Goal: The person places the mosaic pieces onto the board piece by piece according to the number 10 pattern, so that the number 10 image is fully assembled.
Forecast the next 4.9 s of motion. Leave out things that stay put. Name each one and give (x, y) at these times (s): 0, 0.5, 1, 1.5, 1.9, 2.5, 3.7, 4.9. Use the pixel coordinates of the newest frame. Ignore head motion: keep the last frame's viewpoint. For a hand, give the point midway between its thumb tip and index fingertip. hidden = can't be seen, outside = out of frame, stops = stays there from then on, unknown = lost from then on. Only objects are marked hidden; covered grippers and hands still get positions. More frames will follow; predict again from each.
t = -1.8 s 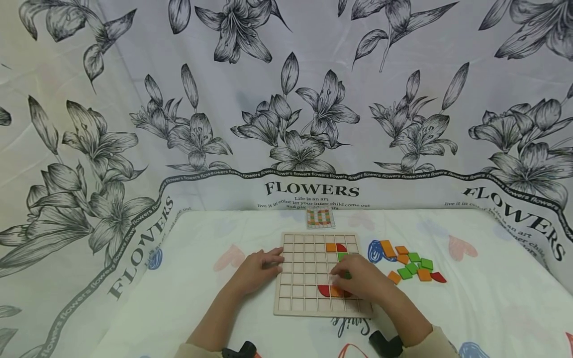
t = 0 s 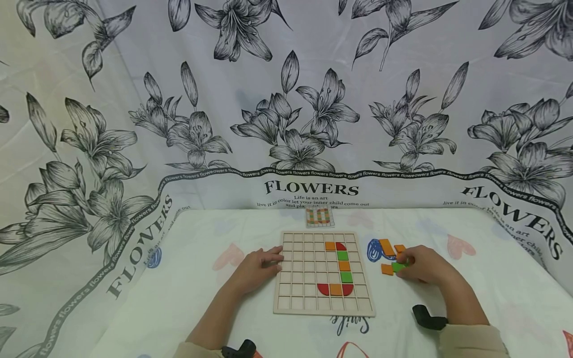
green square tile: (398, 266) (379, 259) (329, 271) (323, 277) stops
orange square tile: (387, 270) (385, 269) (383, 269) (381, 268) (381, 268) hidden (380, 268) (322, 265)
right hand: (393, 272) (373, 266) (322, 279) (316, 282) (316, 281) (340, 260) (376, 271) (316, 269)

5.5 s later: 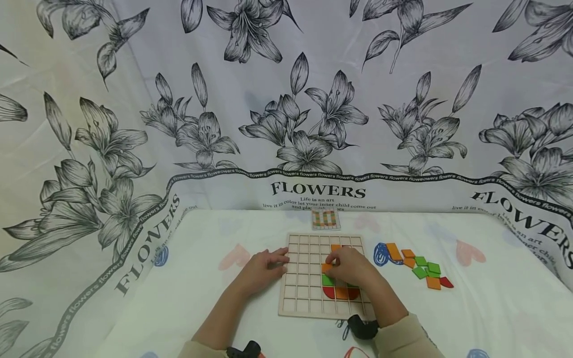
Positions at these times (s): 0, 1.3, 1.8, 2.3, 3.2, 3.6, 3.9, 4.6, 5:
right hand: (319, 272) (334, 260) (377, 238) (390, 250) (387, 252) (386, 251) (385, 251) (387, 253) (407, 243)

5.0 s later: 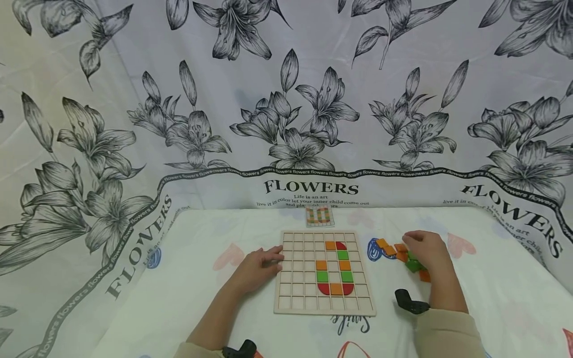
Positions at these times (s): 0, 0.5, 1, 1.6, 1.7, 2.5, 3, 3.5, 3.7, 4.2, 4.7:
green square tile: (412, 256) (412, 254) (402, 251) (380, 239) (368, 239) (320, 254) stops
right hand: (399, 238) (406, 256) (397, 254) (374, 243) (361, 243) (311, 256) (315, 257) (327, 247) (345, 240) (382, 244) unknown

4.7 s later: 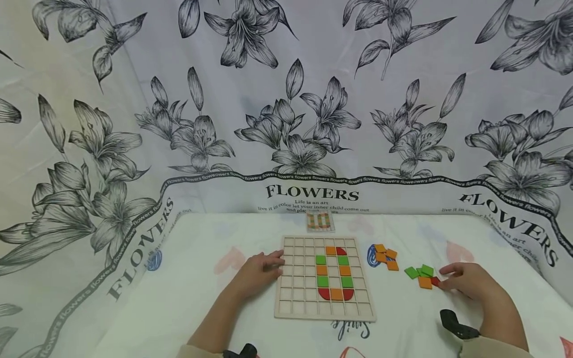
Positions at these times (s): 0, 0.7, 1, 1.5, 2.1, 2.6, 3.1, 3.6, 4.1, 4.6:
red quarter-circle tile: hidden (434, 270) (420, 261) (384, 265) (379, 272) (380, 270) (372, 259) (327, 245) (318, 248) (320, 250)

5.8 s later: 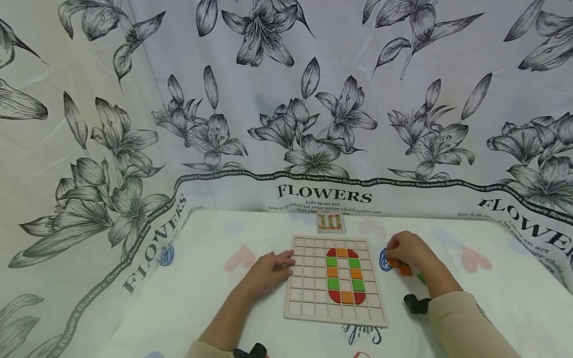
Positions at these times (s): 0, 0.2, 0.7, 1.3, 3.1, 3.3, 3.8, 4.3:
orange square tile: (391, 251) (386, 249) (380, 247) (307, 246) (298, 250) stops
green square tile: (426, 279) (426, 279) (426, 279) (426, 279) (425, 280) (423, 275) (383, 261) (383, 259)
right hand: (383, 255) (379, 252) (373, 250) (300, 250) (420, 266) (411, 261) (373, 258) (379, 261)

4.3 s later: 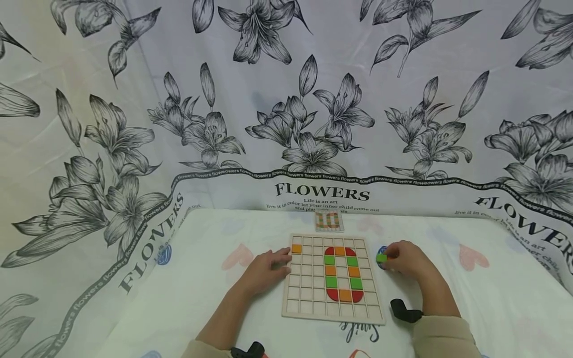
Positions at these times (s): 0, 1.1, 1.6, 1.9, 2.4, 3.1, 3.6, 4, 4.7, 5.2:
green square tile: (381, 258) (306, 249) stops
orange square tile: (393, 262) (393, 262) (393, 262) (393, 262) (393, 262) (392, 261) (359, 249) (314, 257) (306, 258) (307, 258)
right hand: (377, 260) (301, 252) (295, 252) (310, 244) (375, 241) (385, 264) (350, 254) (305, 260) (303, 260) (359, 248)

